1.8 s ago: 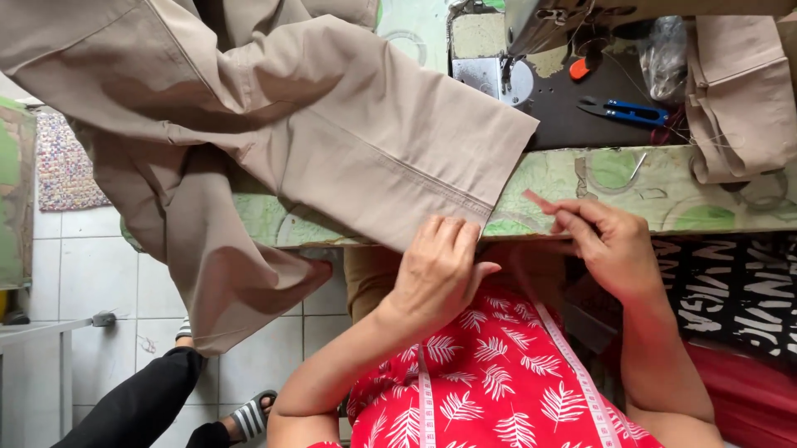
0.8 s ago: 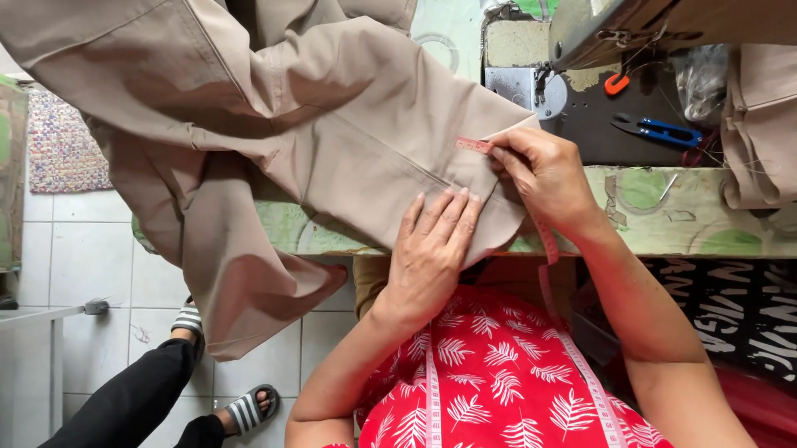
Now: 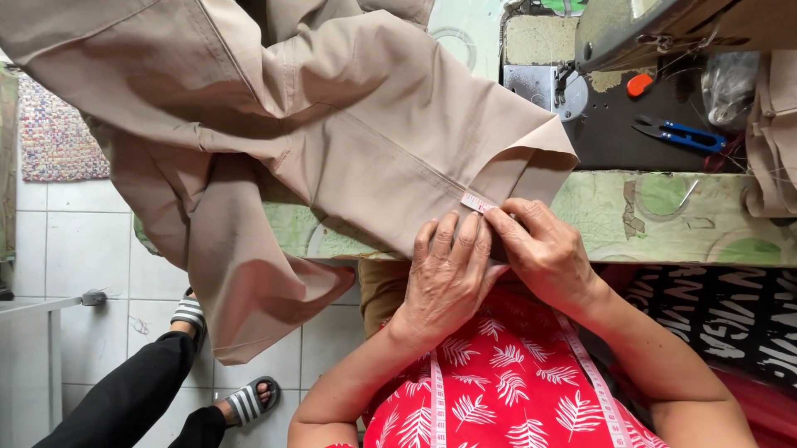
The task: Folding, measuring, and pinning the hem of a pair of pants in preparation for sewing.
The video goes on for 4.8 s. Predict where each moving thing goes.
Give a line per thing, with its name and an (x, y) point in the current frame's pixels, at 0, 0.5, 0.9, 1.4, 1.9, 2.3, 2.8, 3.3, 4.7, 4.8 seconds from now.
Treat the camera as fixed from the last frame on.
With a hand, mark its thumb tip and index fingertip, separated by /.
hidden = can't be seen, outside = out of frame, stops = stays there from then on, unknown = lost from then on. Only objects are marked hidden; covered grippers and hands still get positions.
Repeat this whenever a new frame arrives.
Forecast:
beige pants: (305, 143) (311, 138) (319, 127) (322, 131) (313, 135) (308, 137) (309, 135) (312, 139) (336, 130) (335, 130)
pink measuring tape: (570, 336) (574, 335) (582, 333) (585, 325) (578, 328) (572, 324) (574, 324) (579, 338) (603, 339) (602, 338)
orange tailor's chalk: (639, 85) (639, 85) (639, 85) (634, 85) hidden hidden hidden hidden (588, 237) (588, 236)
left hand: (507, 264)/(489, 220) (505, 262)/(487, 218) (511, 264)/(494, 213) (518, 261)/(496, 218) (516, 262)/(495, 219) (512, 260)/(494, 218) (511, 260)/(496, 220) (514, 256)/(494, 221) (545, 259)/(539, 224) (547, 262)/(538, 224)
right hand: (500, 219)/(487, 213) (503, 222)/(490, 215) (553, 207)/(545, 193) (635, 96)/(652, 99) (547, 206)/(536, 202) (503, 186)/(497, 199) (497, 206)/(489, 206) (522, 229)/(512, 218) (576, 250)/(562, 242) (577, 251)/(563, 242)

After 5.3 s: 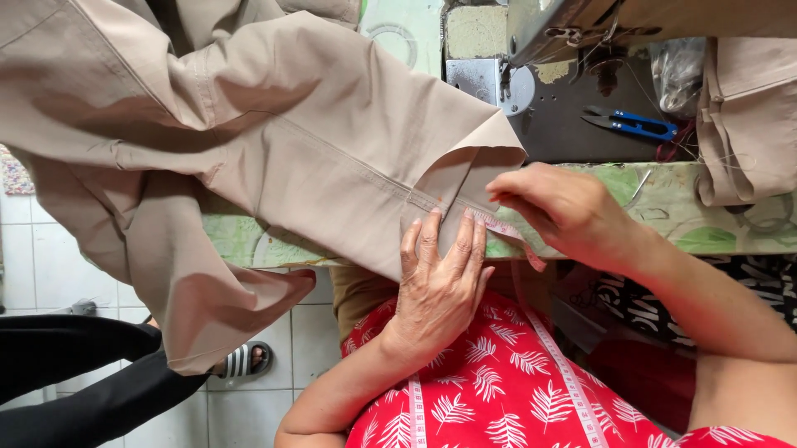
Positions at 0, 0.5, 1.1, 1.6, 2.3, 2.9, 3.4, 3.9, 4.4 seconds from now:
beige pants: (259, 139) (257, 144) (251, 154) (246, 170) stops
pink measuring tape: (545, 336) (545, 330) (513, 337) stops
orange tailor's chalk: (496, 198) (539, 130) (579, 69) (584, 62) (590, 53) stops
left hand: (492, 265)/(481, 224) (490, 265)/(479, 231) (461, 243)/(461, 224) (442, 255)/(428, 222) (407, 243)/(411, 236) (414, 258)/(418, 250) (424, 245)/(405, 233) (416, 242)/(411, 232) (412, 235)/(408, 223)
right hand: (504, 197)/(486, 197) (465, 203)/(464, 205) (620, 81)/(618, 85) (453, 228)/(433, 204) (432, 202)/(425, 213) (439, 204)/(438, 221) (434, 224)/(433, 211) (428, 224)/(426, 213) (430, 218)/(426, 211)

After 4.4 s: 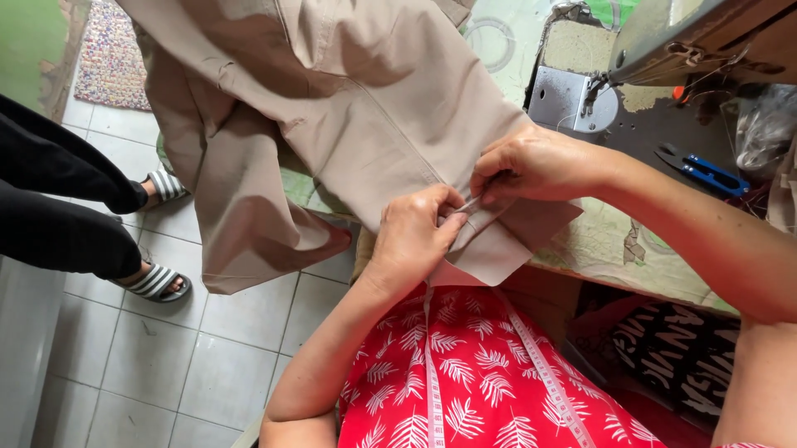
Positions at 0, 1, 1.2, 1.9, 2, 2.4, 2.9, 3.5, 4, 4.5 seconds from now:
beige pants: (326, 115) (330, 112) (331, 111) (331, 109) (330, 109) (332, 107) (352, 104) (358, 81) (357, 74) (320, 94)
left hand: (463, 217)/(463, 205) (465, 233)/(474, 219) (469, 238)/(473, 225) (475, 235)/(465, 236) (477, 226)/(463, 229) (479, 226)/(467, 212) (484, 211)/(486, 205) (473, 205)/(473, 205) (471, 205)/(471, 205) (467, 203)/(469, 197)
right hand: (486, 205)/(484, 198) (510, 212)/(495, 206) (508, 209)/(493, 204) (508, 211)/(504, 208) (502, 210)/(506, 211) (490, 204)/(499, 192) (515, 200)/(507, 199) outside outside outside

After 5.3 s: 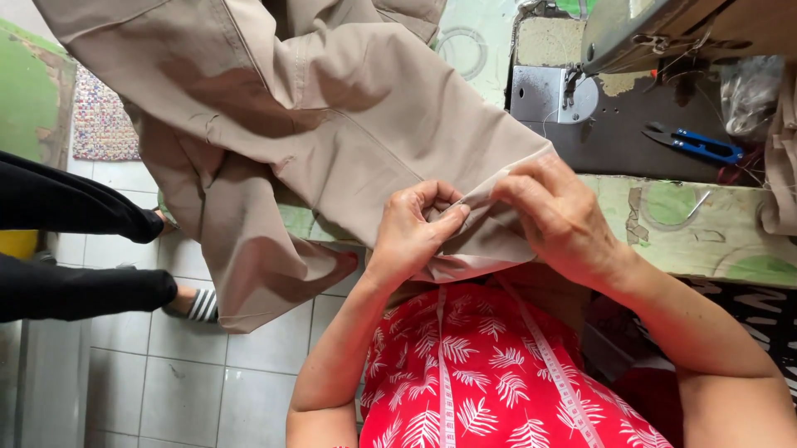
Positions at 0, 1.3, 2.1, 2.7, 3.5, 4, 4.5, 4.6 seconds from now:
beige pants: (311, 137) (311, 135) (312, 134) (314, 133) (318, 130) (316, 129) (320, 114) (316, 117)
white-headed straight pin: hidden (466, 202) (471, 211) (476, 216) (474, 182) stops
left hand: (462, 213)/(466, 207) (464, 215)/(467, 209) (470, 218)/(473, 210) (475, 220)/(477, 212) (488, 218)/(482, 216) (480, 200)/(475, 153) (469, 206)/(474, 180) (504, 256)/(511, 234)
right hand: (504, 190)/(489, 194) (484, 194)/(477, 197) (486, 203)/(482, 206) (486, 209)/(486, 210) (519, 199)/(506, 193) (508, 250)/(494, 220) (515, 237)/(499, 226) (512, 235)/(499, 224)

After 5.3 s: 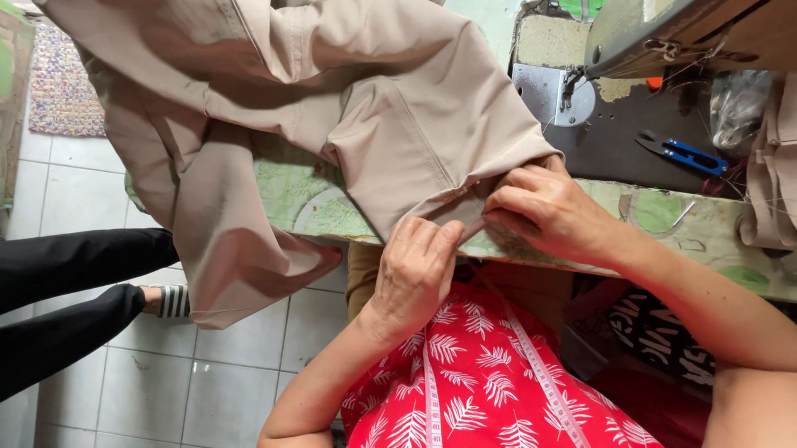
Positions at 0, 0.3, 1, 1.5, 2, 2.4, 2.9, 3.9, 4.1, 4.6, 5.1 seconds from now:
left hand: (457, 237)/(462, 230) (457, 239)/(479, 227) (456, 236)/(483, 220) (460, 236)/(473, 223) (450, 246)/(455, 236) (452, 263)/(453, 240) (451, 257)/(448, 244) (437, 228)/(466, 211) (439, 229)/(467, 209) (450, 235)/(464, 215) (499, 259)/(501, 203)
right hand: (488, 216)/(490, 211) (484, 214)/(491, 203) (521, 237)/(500, 226) (509, 225)/(490, 215) (491, 223)/(486, 219) (490, 225)/(485, 221) (486, 223)/(482, 216) (477, 211)/(485, 198) (479, 211)/(487, 193) (487, 197)/(492, 197) (520, 189)/(516, 182)

